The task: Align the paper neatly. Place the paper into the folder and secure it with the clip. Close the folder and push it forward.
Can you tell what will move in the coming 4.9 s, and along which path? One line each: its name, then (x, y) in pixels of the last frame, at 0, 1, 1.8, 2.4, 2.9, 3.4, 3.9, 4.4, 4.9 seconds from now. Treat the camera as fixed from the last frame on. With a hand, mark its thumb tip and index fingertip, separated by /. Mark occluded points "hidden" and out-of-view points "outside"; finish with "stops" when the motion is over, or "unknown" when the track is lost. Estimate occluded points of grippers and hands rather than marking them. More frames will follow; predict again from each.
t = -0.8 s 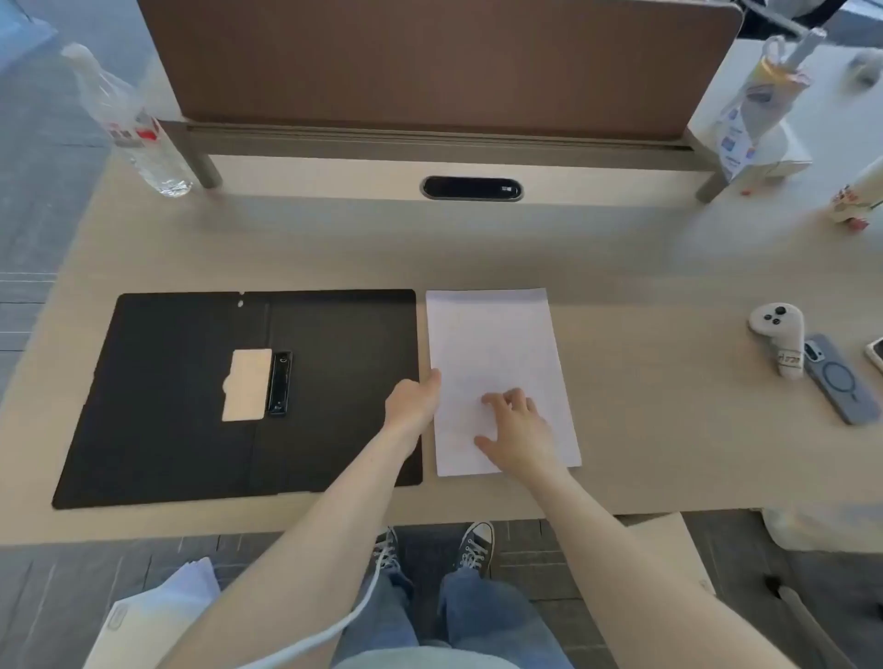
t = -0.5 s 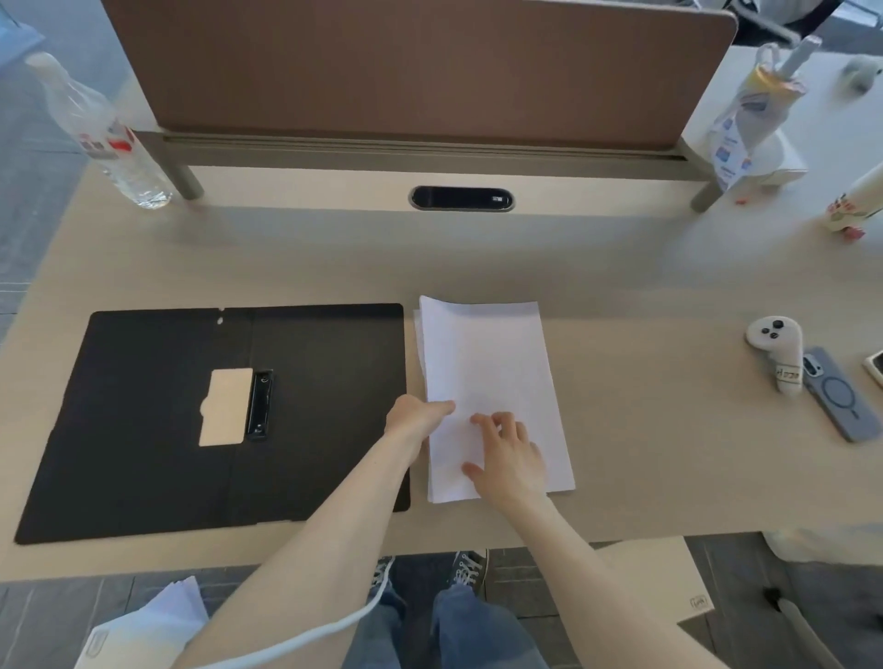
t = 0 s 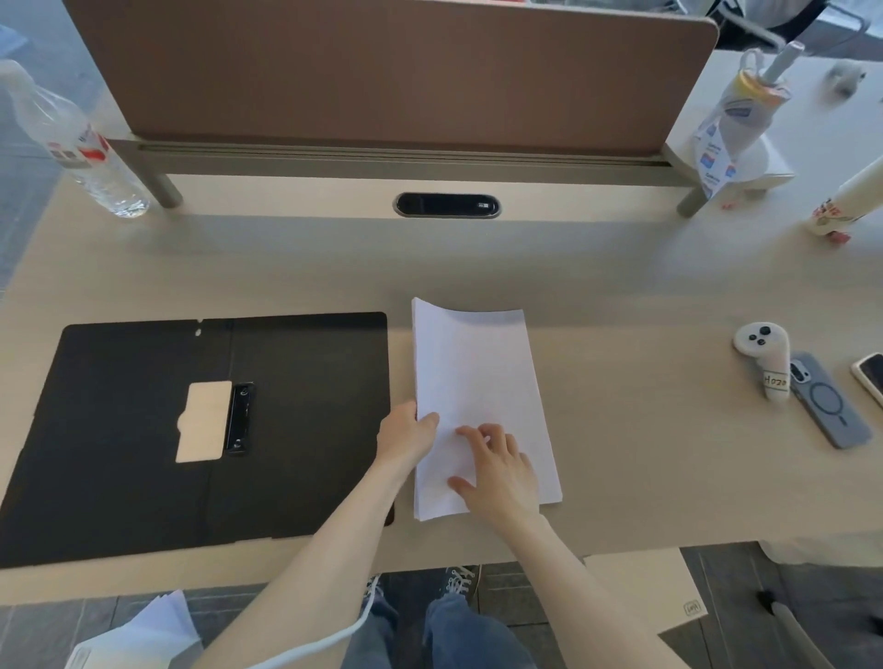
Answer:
stack of white paper: (481, 410) (384, 404) (421, 419) (400, 424) (403, 429) (406, 421) (406, 421) (406, 421) hidden
black clipboard folder: (204, 432) (204, 432) (204, 432) (204, 432) (204, 432) (204, 432) (238, 443) (322, 438) (370, 432)
left hand: (434, 412)/(432, 412) (285, 411)/(295, 408) (299, 419)/(286, 422) (297, 424)/(286, 425) (312, 421)/(287, 429) (109, 493)/(53, 509) (56, 492)/(20, 520) (344, 487)/(306, 489) (321, 473)/(299, 416)
right hand: (450, 475)/(462, 427) (390, 416)/(392, 396) (436, 425)/(431, 406) (417, 428)/(420, 406) (420, 428)/(429, 416) (395, 460)/(408, 415) (396, 461)/(402, 424) (362, 387)/(340, 399) (441, 435)/(443, 418)

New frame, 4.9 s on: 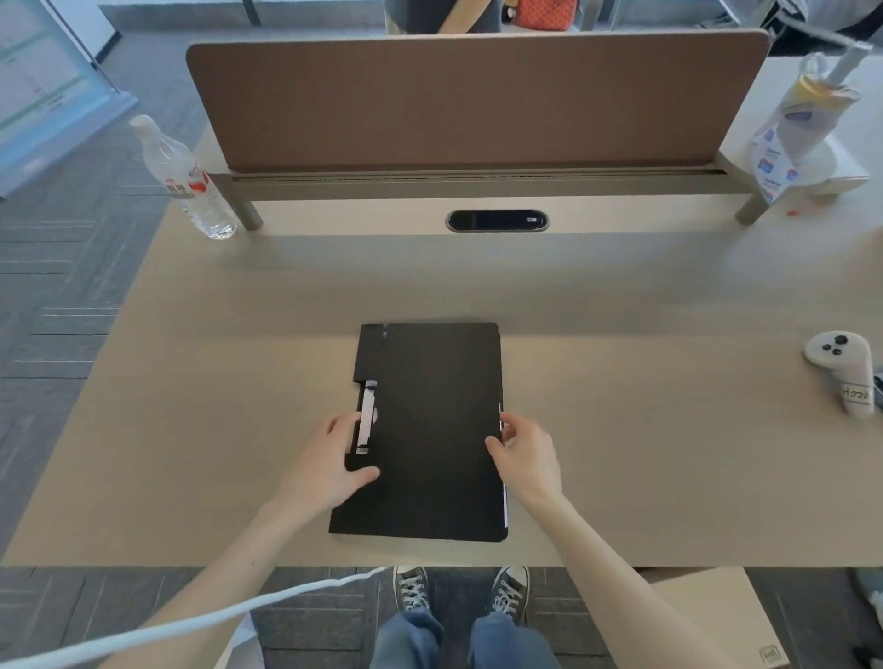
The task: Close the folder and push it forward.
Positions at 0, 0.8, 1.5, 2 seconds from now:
black clipboard folder: (426, 429) (492, 404) (572, 329) (575, 325)
left hand: (380, 466)/(360, 413) (454, 458)/(439, 403) (560, 356)/(537, 312) (555, 347)/(535, 305)
right hand: (493, 436)/(494, 420) (556, 422)/(564, 391) (636, 332)/(645, 314) (635, 329)/(645, 312)

